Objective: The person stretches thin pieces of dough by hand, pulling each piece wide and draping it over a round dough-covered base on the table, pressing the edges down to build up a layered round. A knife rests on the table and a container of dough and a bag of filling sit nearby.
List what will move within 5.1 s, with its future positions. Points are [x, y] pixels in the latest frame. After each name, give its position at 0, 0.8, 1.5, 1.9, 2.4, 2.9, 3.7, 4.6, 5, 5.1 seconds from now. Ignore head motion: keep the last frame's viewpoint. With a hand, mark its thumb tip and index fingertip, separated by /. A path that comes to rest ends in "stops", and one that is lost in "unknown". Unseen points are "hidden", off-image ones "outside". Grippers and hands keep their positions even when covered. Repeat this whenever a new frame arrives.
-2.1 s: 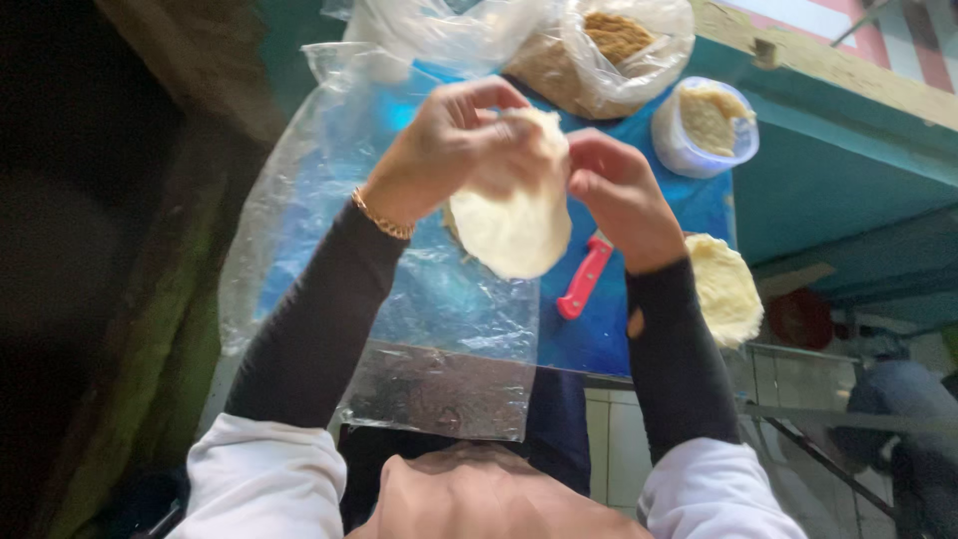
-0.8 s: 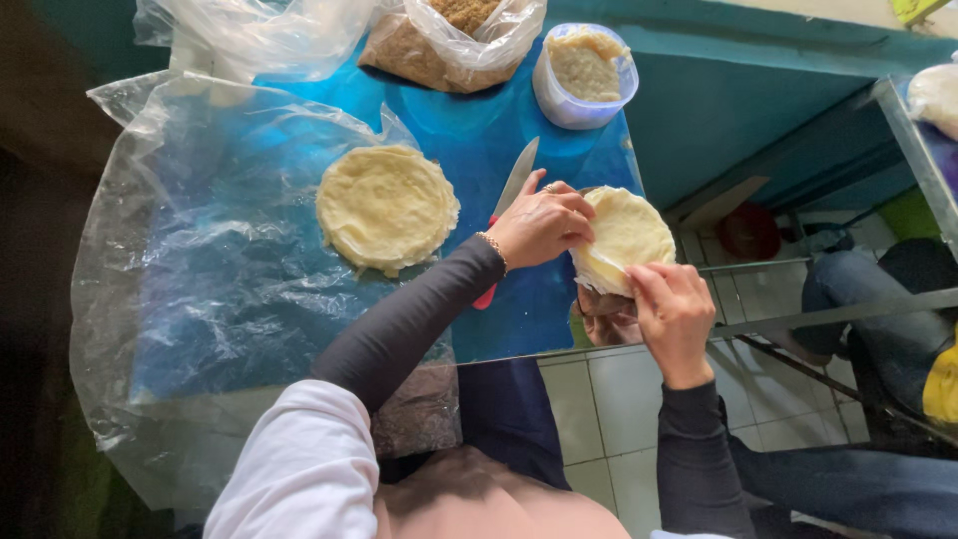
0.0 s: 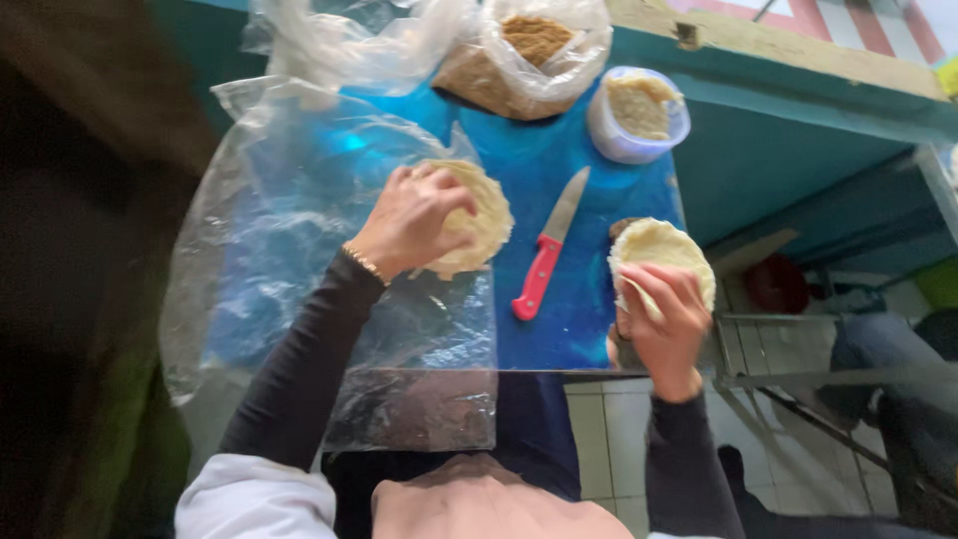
thin round dough sheet: hidden [455, 203] [453, 211] [451, 201] [445, 215] [453, 225] [450, 217] [461, 231] [468, 220] [467, 220]
left hand: [472, 242]/[472, 217] [463, 263]/[456, 253] [415, 213]/[405, 195] [409, 226]/[402, 206] [419, 210]/[411, 207] [418, 213]/[413, 209] [435, 185]/[427, 179] [465, 188]/[460, 183] [452, 186]/[449, 178] [447, 183]/[448, 177]
right hand: [622, 286]/[626, 269] [480, 256]/[480, 244] [477, 252]/[478, 240] [425, 257]/[439, 240] [454, 207]/[452, 195] [431, 178]/[432, 173] [447, 165]/[458, 158] [464, 198]/[468, 191] [495, 178]/[485, 162] [483, 182]/[470, 161]

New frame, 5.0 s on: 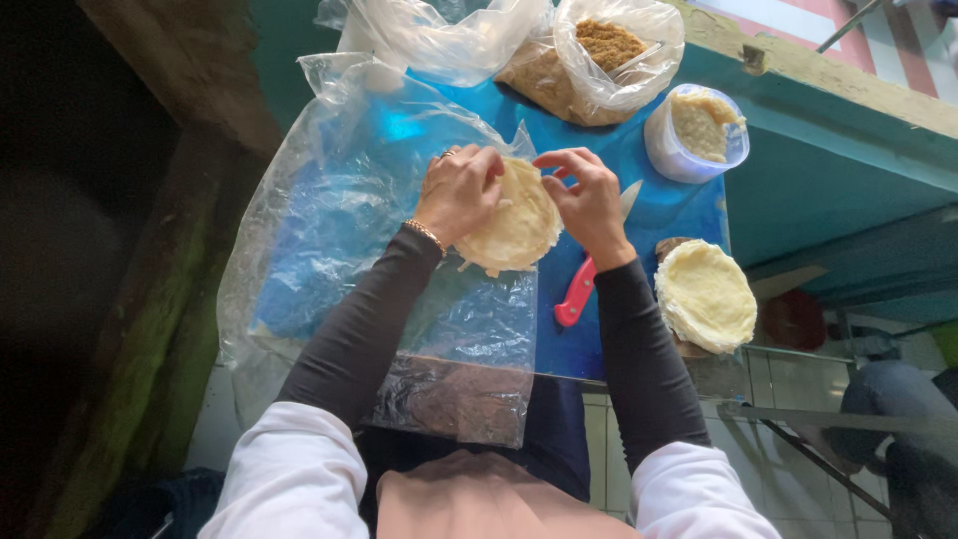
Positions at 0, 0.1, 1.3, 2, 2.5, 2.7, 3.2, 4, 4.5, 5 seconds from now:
thin round dough sheet: [510, 219] [509, 219] [514, 222] [508, 227] [488, 228] [488, 223] [678, 293] [691, 296] stops
left hand: [499, 182]/[497, 174] [494, 179]/[496, 174] [513, 199]/[515, 182] [507, 211]/[511, 198] [453, 200]/[483, 188] [468, 191]/[486, 181] [668, 248]/[669, 240] [669, 256]/[689, 229] [672, 254]/[677, 247] [672, 230]/[671, 227]
right hand: [543, 180]/[536, 163] [531, 183]/[522, 160] [533, 199]/[531, 188] [524, 225]/[529, 214] [510, 223]/[503, 205] [511, 215]/[510, 203] [720, 267]/[715, 264] [720, 267]/[724, 269] [713, 266]/[726, 266] [719, 257]/[725, 252]

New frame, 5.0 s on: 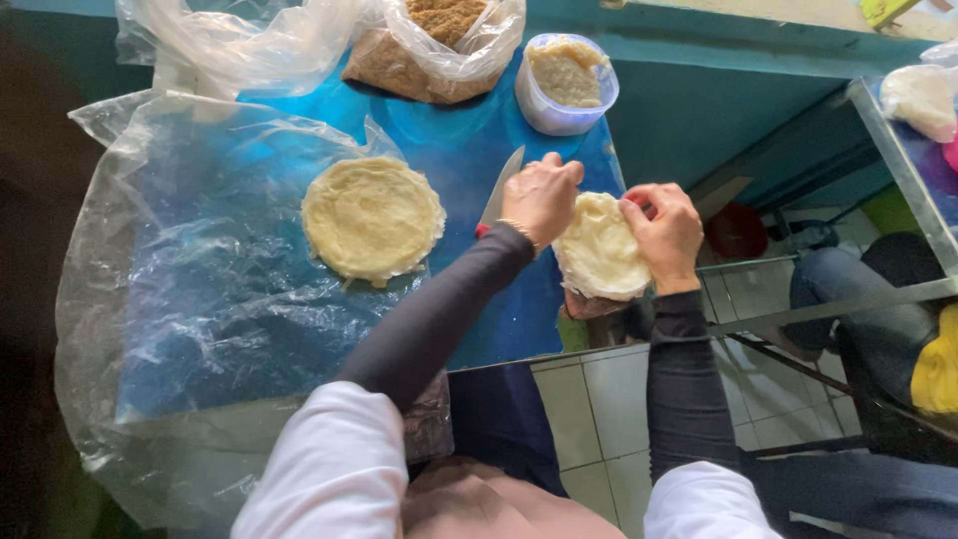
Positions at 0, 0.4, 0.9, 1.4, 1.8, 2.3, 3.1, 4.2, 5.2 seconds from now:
left hand: [574, 185]/[572, 182] [425, 192]/[424, 193] [405, 271]/[400, 239] [402, 260]/[393, 252] [396, 239]/[390, 240] [344, 194]/[339, 183] [345, 177]/[339, 165] [368, 178]/[360, 173] [347, 184]/[330, 182]
right hand: [627, 199]/[631, 193] [614, 209]/[610, 192] [424, 271]/[413, 248] [417, 260]/[414, 246] [422, 261]/[417, 237] [438, 186]/[433, 172] [395, 174]/[393, 166] [391, 177]/[377, 158] [375, 198]/[370, 189]

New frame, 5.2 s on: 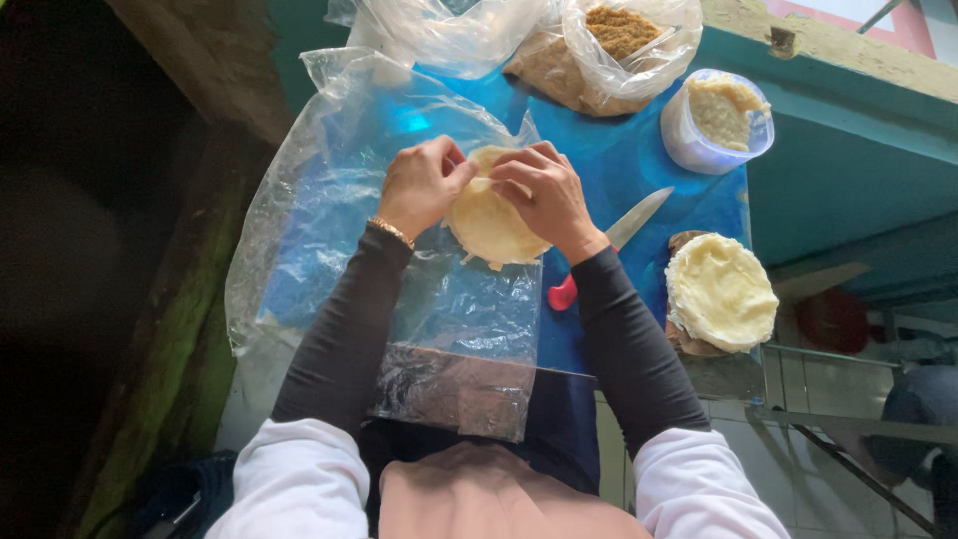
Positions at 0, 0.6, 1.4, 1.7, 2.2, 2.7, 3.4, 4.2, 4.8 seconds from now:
stack of round dough sheets: [497, 216] [497, 216] [497, 216] [497, 216] [497, 216] [497, 216] [497, 216] [504, 199] [450, 144]
left hand: [477, 169]/[460, 163] [469, 161]/[464, 169] [466, 161]/[459, 159] [459, 190]/[469, 187] [462, 204]/[467, 199] [453, 211]/[461, 201] [454, 198]/[448, 197] [535, 269]/[536, 192] [444, 142]/[433, 107]
right hand: [498, 188]/[496, 178] [483, 198]/[487, 180] [485, 208]/[492, 192] [491, 207]/[498, 194] [481, 208]/[481, 187] [495, 211]/[497, 198] [506, 195]/[509, 174] [549, 177]/[561, 181] [537, 168]/[529, 151]

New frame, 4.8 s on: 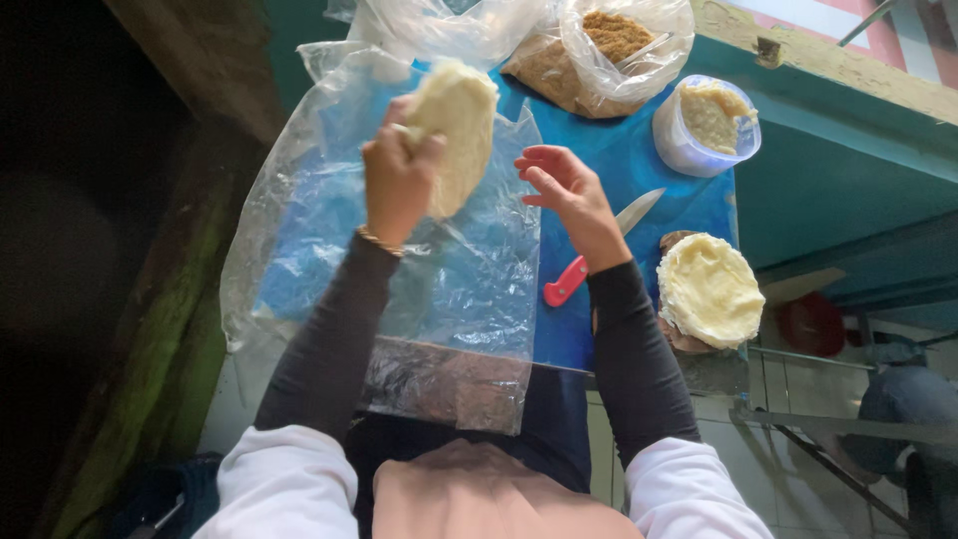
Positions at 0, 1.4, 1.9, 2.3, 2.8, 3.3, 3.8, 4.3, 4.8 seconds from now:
stack of round dough sheets: [452, 138] [474, 201] stops
left hand: [441, 139]/[430, 105] [507, 272]/[506, 243] [449, 175]/[451, 167] [472, 156]/[469, 165] [488, 156]/[484, 159] [488, 152]/[489, 142] [492, 152]/[483, 149] [483, 147]/[480, 147] [490, 177]/[484, 171]
right hand: [532, 168]/[524, 151] [536, 259]/[534, 236] [514, 246]/[513, 229] [514, 210]/[513, 198] [520, 182]/[518, 170] [504, 159]/[510, 156] [498, 166]/[494, 157] [506, 178]/[504, 173] [508, 168]/[509, 157]

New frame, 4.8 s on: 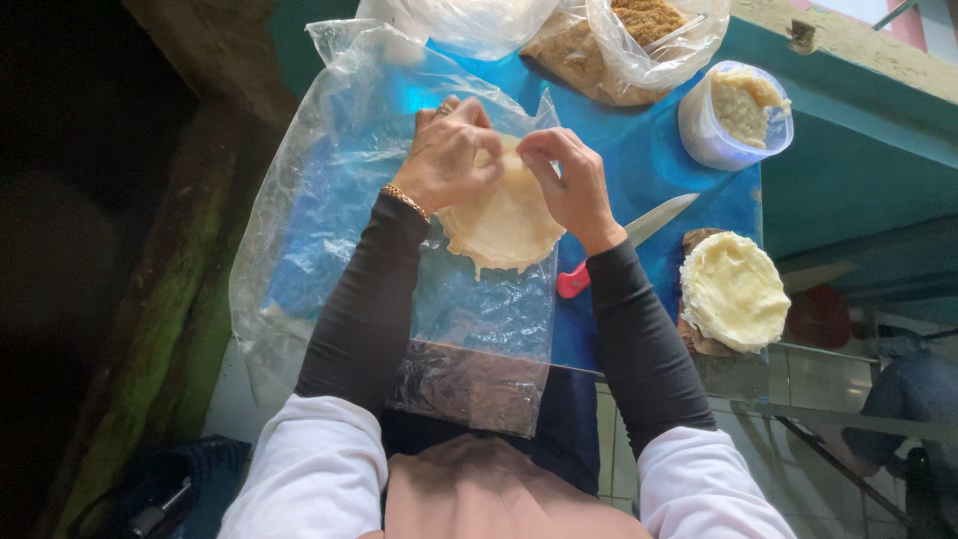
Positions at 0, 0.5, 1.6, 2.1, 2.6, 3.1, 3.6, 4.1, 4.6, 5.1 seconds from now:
thin round dough sheet: [503, 205] [501, 205] [507, 239] [527, 264] [534, 237] [551, 241] [532, 249] [553, 274] [572, 294] [564, 286]
left hand: [506, 166]/[499, 159] [507, 141]/[503, 148] [500, 254]/[507, 220] [482, 246]/[497, 235] [524, 184]/[519, 171] [552, 228]/[540, 224] [526, 260]/[526, 260] [513, 267]/[517, 258] [517, 272]/[505, 266] [474, 242]/[460, 235]
right hand: [525, 157]/[527, 146] [523, 180]/[521, 167] [531, 236]/[522, 216] [534, 263]/[526, 240] [569, 179]/[561, 188] [575, 192]/[566, 190] [575, 239]/[566, 232] [605, 251]/[592, 243] [651, 278]/[641, 268] [672, 289]/[663, 280]

